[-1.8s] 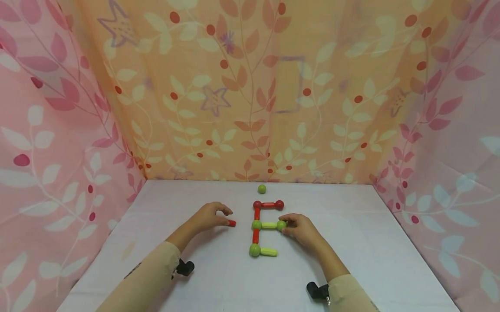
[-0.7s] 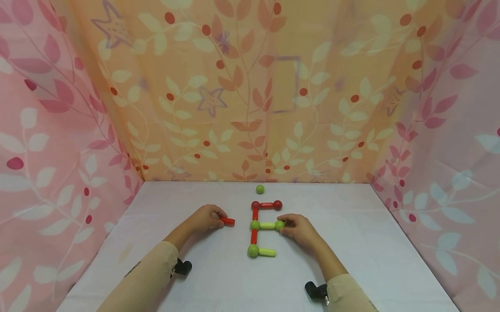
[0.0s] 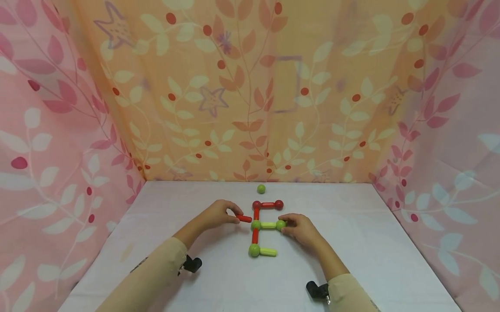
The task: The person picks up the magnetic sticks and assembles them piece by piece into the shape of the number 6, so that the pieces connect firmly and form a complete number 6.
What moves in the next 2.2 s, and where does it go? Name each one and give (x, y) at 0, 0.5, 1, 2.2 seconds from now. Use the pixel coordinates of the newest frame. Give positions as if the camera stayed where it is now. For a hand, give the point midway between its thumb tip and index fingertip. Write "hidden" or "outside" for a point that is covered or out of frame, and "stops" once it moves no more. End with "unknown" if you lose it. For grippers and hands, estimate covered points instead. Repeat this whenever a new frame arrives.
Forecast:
red magnetic stick: (245, 218) (265, 226) (275, 237) (273, 242)
left hand: (240, 220) (260, 227) (269, 236) (268, 239)

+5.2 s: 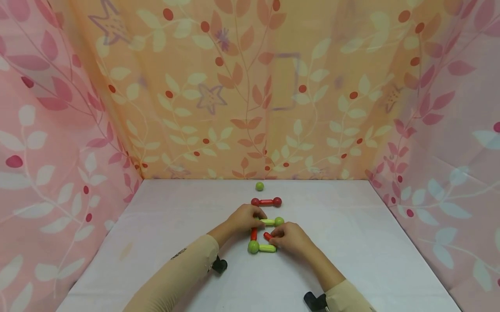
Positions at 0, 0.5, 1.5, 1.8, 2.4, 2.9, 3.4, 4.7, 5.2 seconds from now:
red magnetic stick: (269, 237) (275, 233) (283, 233) (281, 234) stops
left hand: (265, 224) (265, 224) (265, 224) (265, 225) (265, 224) (265, 222) (263, 232) (266, 251) (266, 251)
right hand: (269, 242) (275, 238) (283, 236) (281, 236) (280, 237) (281, 237) (280, 237) (281, 221) (272, 195)

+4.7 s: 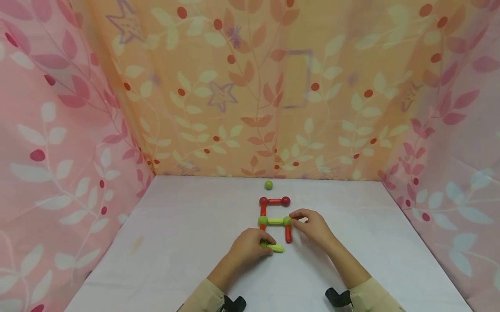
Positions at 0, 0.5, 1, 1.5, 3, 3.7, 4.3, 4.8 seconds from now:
green magnetic ball: (269, 185) (269, 185) (269, 185) (268, 185) (267, 183) (278, 192) (287, 218) (290, 234)
right hand: (290, 220) (281, 195) (274, 180) (270, 181) (267, 183) (277, 193) (287, 219) (290, 237)

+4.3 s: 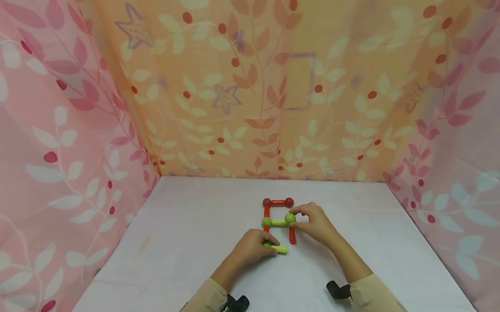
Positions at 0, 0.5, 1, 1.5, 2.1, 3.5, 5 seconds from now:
green magnetic ball: (290, 218) (293, 235) (296, 249) stops
right hand: (290, 220) (293, 238) (296, 250) (293, 253) (295, 246) (291, 239) (292, 240)

